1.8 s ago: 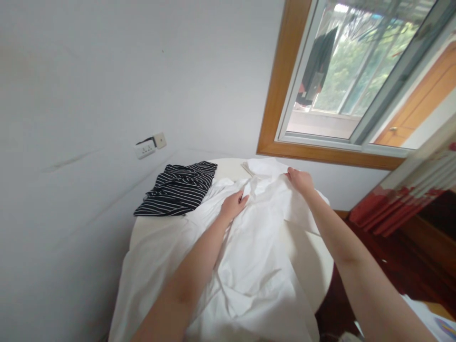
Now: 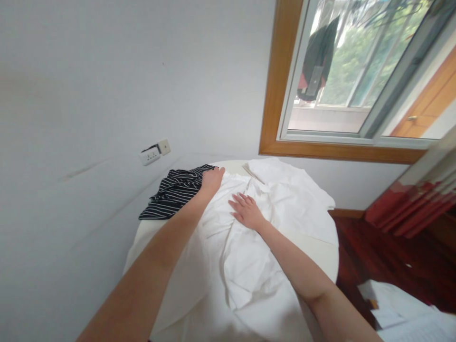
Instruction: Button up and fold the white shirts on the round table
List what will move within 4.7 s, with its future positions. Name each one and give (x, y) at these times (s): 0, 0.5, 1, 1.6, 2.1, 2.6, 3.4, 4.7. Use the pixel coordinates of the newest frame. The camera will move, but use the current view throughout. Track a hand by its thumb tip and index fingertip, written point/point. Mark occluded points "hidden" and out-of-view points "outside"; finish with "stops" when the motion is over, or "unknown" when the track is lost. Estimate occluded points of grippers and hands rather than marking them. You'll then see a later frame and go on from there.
left hand: (220, 176)/(222, 174) (202, 171)/(205, 168) (211, 173)/(213, 173) (224, 183)/(224, 182) (229, 197)/(233, 196) (214, 202)/(210, 199) (199, 230)/(205, 223) (191, 204)/(188, 205)
right hand: (234, 213)/(231, 201) (240, 214)/(237, 207) (220, 203)/(221, 192) (222, 195)/(221, 191) (233, 186)/(231, 193) (236, 185)/(235, 188) (251, 181)/(252, 177) (249, 228)/(242, 216)

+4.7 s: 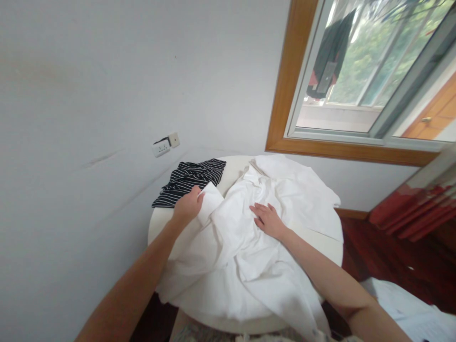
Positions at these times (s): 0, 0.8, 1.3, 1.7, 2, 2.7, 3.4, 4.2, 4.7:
white button-up shirt: (237, 242) (234, 243) (235, 242) (236, 241) (237, 241) (232, 239) (233, 246) (243, 256) (244, 251)
left hand: (202, 194)/(199, 194) (124, 141)/(114, 139) unknown
right hand: (256, 219)/(250, 208) (257, 219)/(250, 209) (257, 219)/(250, 209) (256, 219)/(250, 210) (256, 212)/(250, 210) (250, 220)/(242, 211) (252, 231)/(244, 220) (252, 203)/(248, 198) (252, 211)/(249, 200)

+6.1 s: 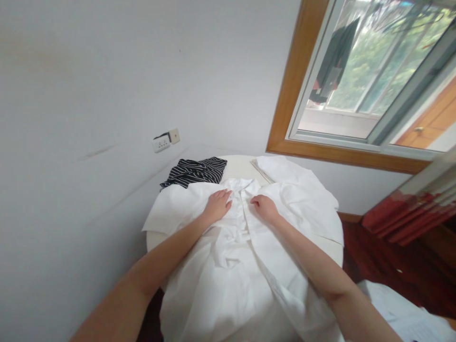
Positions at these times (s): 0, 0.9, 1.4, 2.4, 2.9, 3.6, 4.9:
white button-up shirt: (244, 252) (242, 250) (243, 250) (245, 251) (242, 249) (243, 246) (242, 241)
left hand: (231, 202)/(232, 192) (238, 190)/(240, 184) (245, 205)/(248, 197) (238, 200)/(242, 192) (237, 207)/(237, 198) (210, 182)/(206, 180) (233, 194)/(236, 189)
right hand: (257, 204)/(250, 204) (250, 207)/(246, 202) (267, 194)/(263, 193) (260, 211)/(255, 206) (250, 210)/(251, 200) (274, 181)/(276, 180) (248, 209)/(247, 212)

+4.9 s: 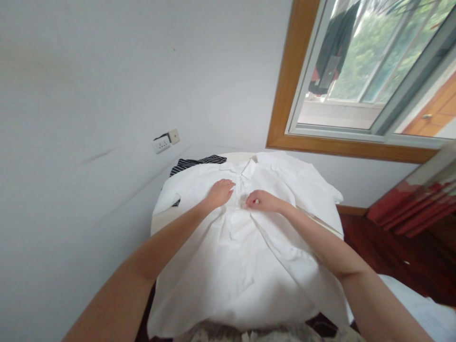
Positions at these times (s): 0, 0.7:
right hand: (247, 204)/(246, 207) (247, 242)/(253, 256)

